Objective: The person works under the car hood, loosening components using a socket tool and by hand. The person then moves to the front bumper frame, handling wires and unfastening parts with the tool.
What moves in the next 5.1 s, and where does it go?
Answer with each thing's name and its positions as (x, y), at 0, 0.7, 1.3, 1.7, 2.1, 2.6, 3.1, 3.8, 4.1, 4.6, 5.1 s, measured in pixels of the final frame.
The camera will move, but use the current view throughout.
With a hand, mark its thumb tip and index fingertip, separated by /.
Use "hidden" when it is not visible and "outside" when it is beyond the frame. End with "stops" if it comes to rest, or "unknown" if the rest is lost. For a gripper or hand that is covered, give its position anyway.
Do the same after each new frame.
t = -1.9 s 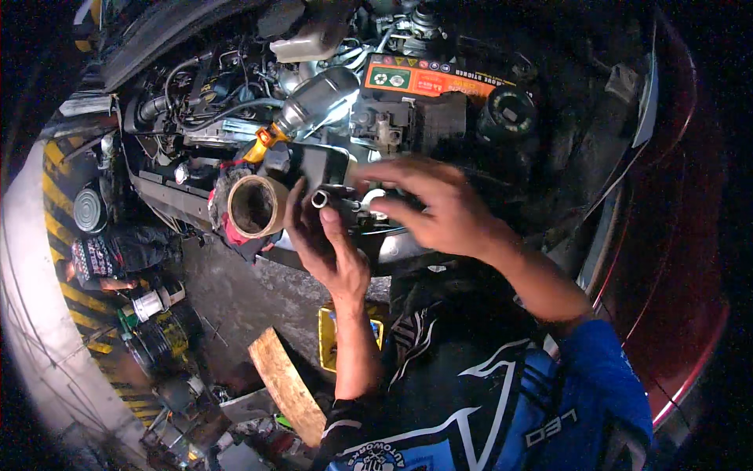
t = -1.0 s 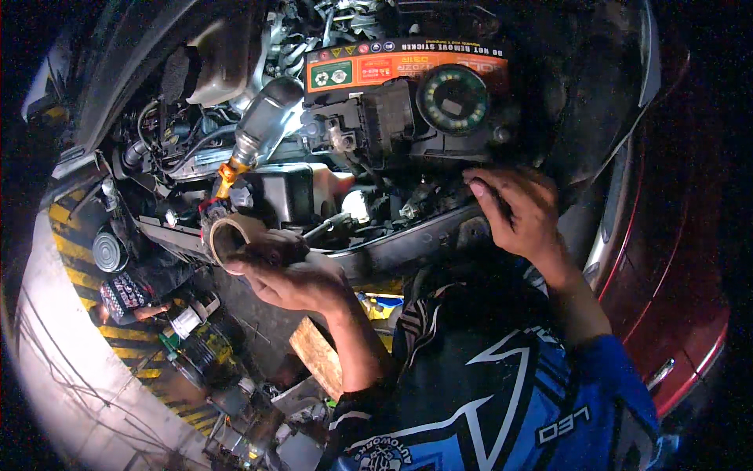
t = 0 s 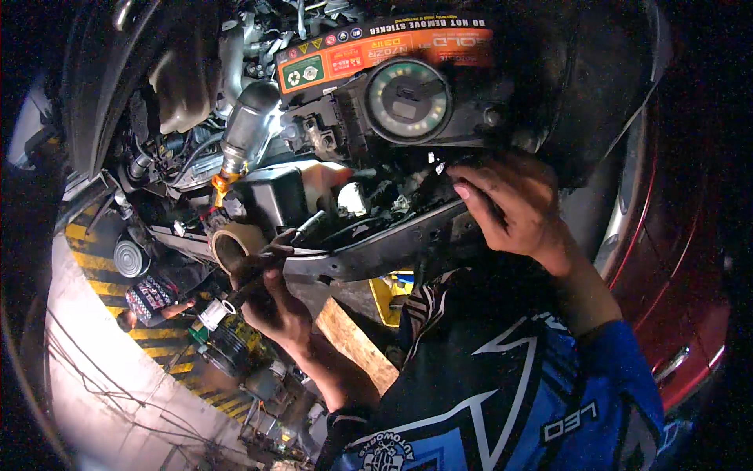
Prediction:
metal socket wrench: (278, 257) (293, 246) (279, 251) (276, 273) (283, 257) (313, 236) (309, 249) (312, 245) (309, 245) (308, 250) (314, 251)
left hand: (269, 266)/(269, 255) (286, 247)/(282, 243) (306, 258)/(300, 245) (320, 237)/(307, 238) (270, 290)/(247, 262) (266, 262)/(271, 234) (240, 247)/(287, 238) (244, 250)/(283, 244) (264, 248)/(289, 263) (228, 245)/(279, 259) (236, 270)/(273, 250)
right hand: (461, 189)/(456, 174) (462, 188)/(457, 173) (320, 307)/(299, 274) (237, 309)/(257, 298) (280, 286)/(286, 267) (341, 222)/(333, 210) (329, 248)/(332, 232) (322, 241)/(331, 221) (326, 239)/(337, 226) (326, 240)/(331, 231) (330, 236)/(312, 222)

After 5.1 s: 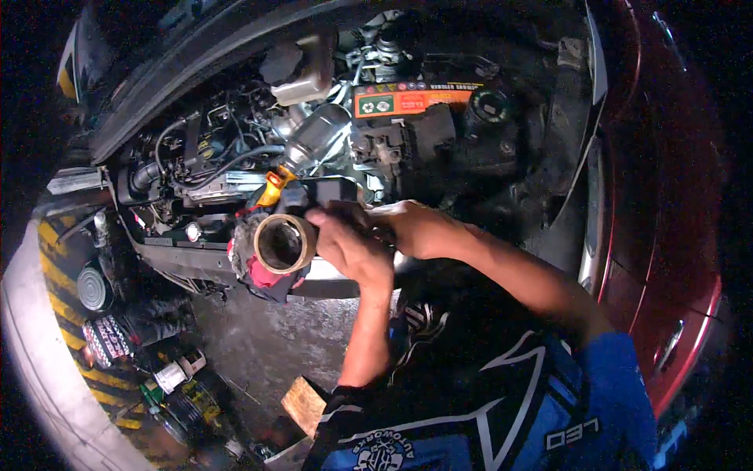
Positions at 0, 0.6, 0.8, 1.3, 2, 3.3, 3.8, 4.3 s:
metal socket wrench: (381, 233) (379, 244) (378, 229) (386, 229) (378, 228) (364, 233) (376, 224) (357, 226)
left hand: (331, 214)/(356, 216) (348, 234)/(343, 223) (329, 211)/(354, 226) (341, 216)/(371, 221) (356, 197)/(353, 200) (355, 238)/(361, 217) (367, 191)/(376, 204) (346, 212)/(363, 225)
right hand: (381, 237)/(364, 224) (375, 243)/(359, 227) (384, 241)/(369, 230) (384, 243)/(376, 232) (381, 234)/(379, 226) (389, 235)/(374, 228) (383, 232)/(378, 224) (382, 239)/(369, 224)

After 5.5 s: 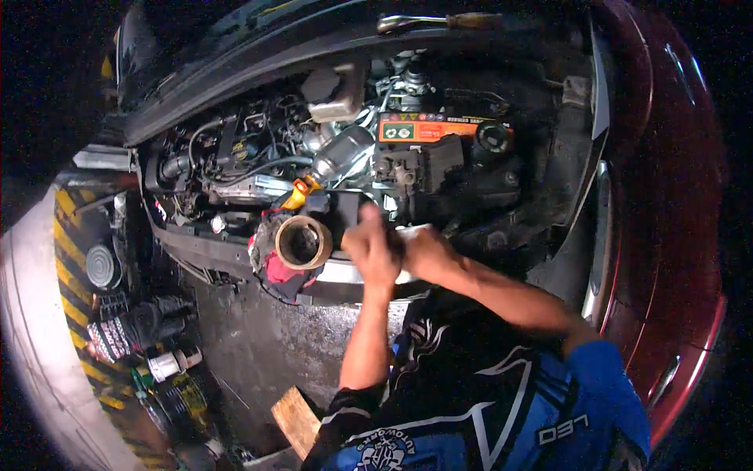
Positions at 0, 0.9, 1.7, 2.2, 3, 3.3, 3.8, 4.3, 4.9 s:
metal socket wrench: (391, 243) (390, 235) (378, 245) (389, 230) (385, 222) (374, 234) (366, 234) (369, 224) (369, 224)
left hand: (366, 209)/(384, 242) (388, 207)/(389, 231) (350, 230)/(362, 226) (354, 225)/(379, 224) (373, 208)/(382, 216) (360, 234)/(370, 233) (358, 226)/(376, 228) (371, 223)/(378, 219) (354, 221)/(375, 219)
right hand: (388, 248)/(388, 242) (401, 250)/(403, 244) (405, 225)/(398, 214) (419, 232)/(414, 223) (425, 229)/(418, 215) (442, 215)/(432, 200) (433, 226)/(423, 211) (430, 228)/(421, 215) (429, 229)/(419, 220)

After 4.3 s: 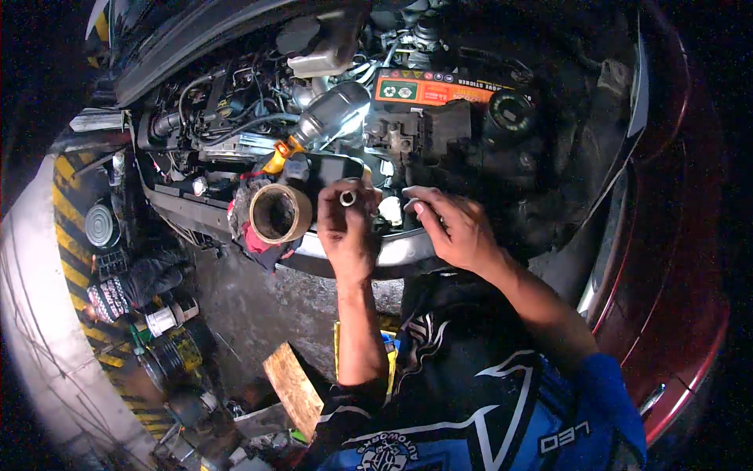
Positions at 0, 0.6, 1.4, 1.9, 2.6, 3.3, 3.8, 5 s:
metal socket wrench: (348, 200) (350, 200) (343, 202) (358, 197) (344, 292) (372, 422) (377, 440) (426, 401)
left hand: (349, 200)/(361, 194) (331, 197)/(358, 194) (330, 195)/(351, 188) (340, 204)/(368, 186) (280, 379)/(300, 337) (373, 430)/(374, 411) (375, 444)/(387, 438) (423, 397)/(429, 399)
right hand: (422, 209)/(413, 192) (421, 210)/(410, 199) (416, 219)/(407, 203) (419, 210)/(409, 200) (505, 252)/(495, 241) (385, 189)/(381, 180) (376, 208)/(380, 195) (402, 409)/(404, 401)

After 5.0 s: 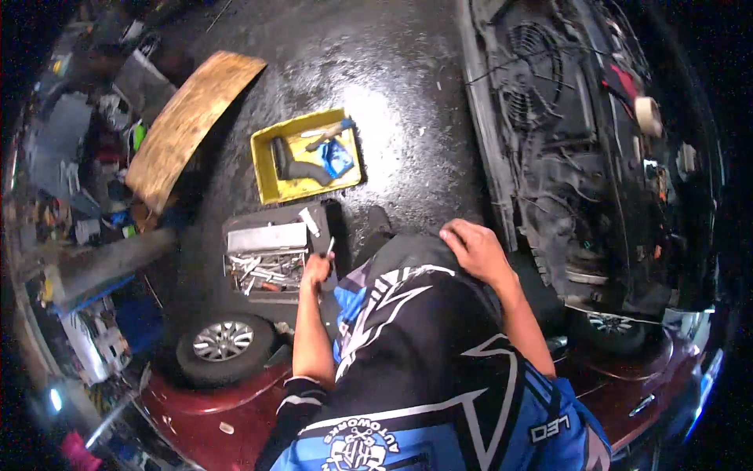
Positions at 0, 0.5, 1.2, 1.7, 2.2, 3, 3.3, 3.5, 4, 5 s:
metal socket wrench: (325, 259) (318, 245) (428, 169) (451, 71) (423, 18) outside outside (375, 2) (368, 54) (398, 73)
left hand: (334, 252)/(327, 261) (320, 246)/(317, 242) (410, 170)/(397, 158) (394, 75)/(384, 68) outside outside outside/(324, 4) (323, 5)/(321, 7) (410, 5)/(418, 5) (468, 38)/(473, 40)
right hand: (447, 235)/(450, 232) (410, 206)/(418, 203) (445, 176)/(450, 180) (452, 82)/(448, 90) (424, 16)/(431, 32) outside/(431, 3) outside outside/(374, 9) (364, 49)/(362, 54) (396, 68)/(393, 75)

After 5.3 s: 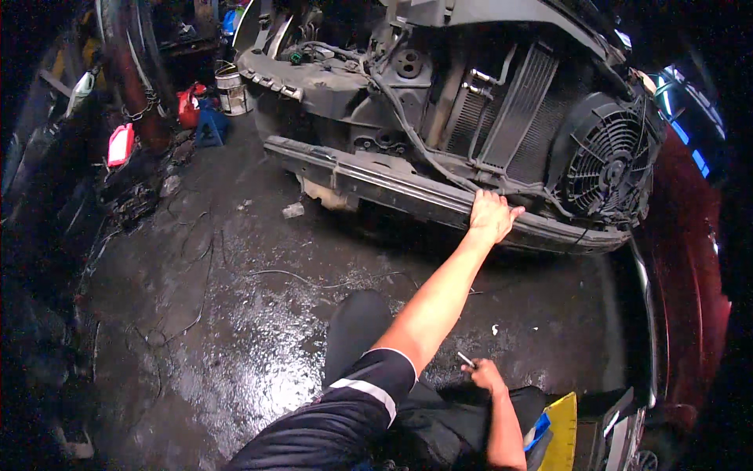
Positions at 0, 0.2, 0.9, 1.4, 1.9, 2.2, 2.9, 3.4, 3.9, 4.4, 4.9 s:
metal socket wrench: (472, 364) (466, 372) (459, 367) (460, 353) (533, 255) (503, 224) (497, 225) (497, 229) (511, 221) (507, 306) (496, 322)
left hand: (522, 209)/(499, 205) (522, 209)/(500, 203) (519, 210)/(495, 203) (520, 207)/(496, 203) (367, 206)/(366, 201) (345, 182)/(361, 172) unknown
right hand: (466, 365)/(473, 364) (459, 378)/(465, 375) (453, 372)/(462, 371) (456, 358)/(461, 356) (531, 264)/(530, 239) (505, 230)/(500, 202) (501, 230)/(494, 198) (492, 228)/(492, 200) (506, 228)/(504, 205) (501, 307)/(504, 306) (486, 326)/(489, 331)

